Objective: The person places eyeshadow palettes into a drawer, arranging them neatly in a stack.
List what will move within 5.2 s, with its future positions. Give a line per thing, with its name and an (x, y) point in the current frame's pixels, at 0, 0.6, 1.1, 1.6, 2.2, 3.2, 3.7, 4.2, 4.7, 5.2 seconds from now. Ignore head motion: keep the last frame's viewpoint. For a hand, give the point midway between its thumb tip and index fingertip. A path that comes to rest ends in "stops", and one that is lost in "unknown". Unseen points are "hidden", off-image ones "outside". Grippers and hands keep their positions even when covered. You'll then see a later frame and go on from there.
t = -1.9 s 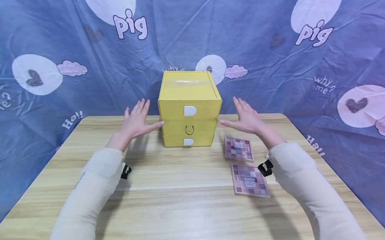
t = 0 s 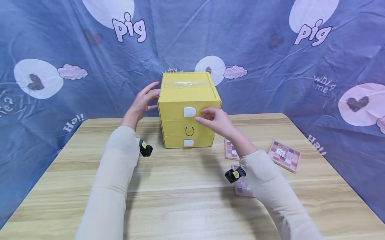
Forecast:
yellow drawer with white handle: (189, 111) (190, 111) (190, 112) (190, 115) (191, 119) (192, 126) (193, 129) (194, 132) stops
right hand: (201, 117) (193, 119) (194, 118) (197, 125) (197, 132) (199, 145) (200, 152) (201, 158) (199, 161) (200, 162)

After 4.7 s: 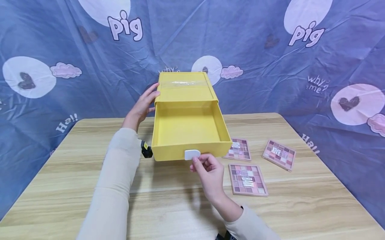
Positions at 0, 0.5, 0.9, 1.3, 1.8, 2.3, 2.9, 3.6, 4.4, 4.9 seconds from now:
right hand: (197, 161) (198, 162) (197, 164) (198, 164) (198, 165) (204, 170) (227, 171) (252, 174) (260, 183) (260, 183)

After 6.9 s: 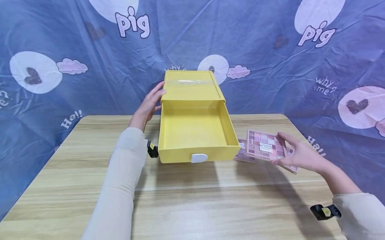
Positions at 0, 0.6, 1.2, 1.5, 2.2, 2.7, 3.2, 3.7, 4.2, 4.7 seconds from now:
pink eyeshadow palette: (266, 147) (267, 127) (252, 111) (231, 112) (197, 122) (188, 128) (183, 134) stops
right hand: (283, 148) (284, 128) (268, 110) (247, 110) (211, 119) (201, 125) (196, 130) (195, 133) (195, 134) (198, 121)

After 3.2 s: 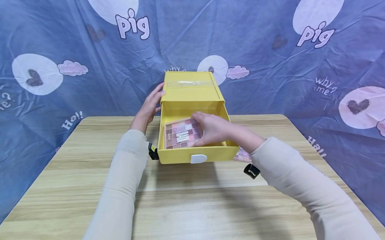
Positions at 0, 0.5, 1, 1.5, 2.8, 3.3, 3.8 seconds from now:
right hand: (195, 130) (195, 133) (195, 134) (198, 121) (259, 107) (258, 125) (253, 136)

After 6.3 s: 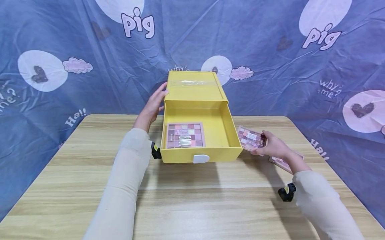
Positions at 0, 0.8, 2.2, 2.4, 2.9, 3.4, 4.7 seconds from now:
pink eyeshadow palette: (251, 139) (261, 120) (233, 103) (224, 106) (204, 119) (193, 130) (185, 135)
right hand: (262, 143) (277, 122) (249, 103) (239, 106) (218, 118) (207, 128) (199, 133)

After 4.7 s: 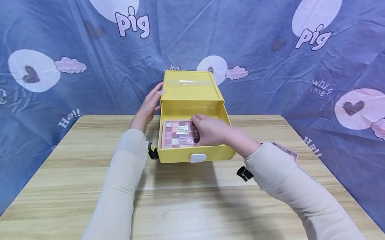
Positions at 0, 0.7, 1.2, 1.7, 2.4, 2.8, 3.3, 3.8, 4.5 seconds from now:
right hand: (195, 132) (195, 126) (213, 106) (254, 93) (285, 114) (288, 128) (293, 144) (295, 154) (292, 162)

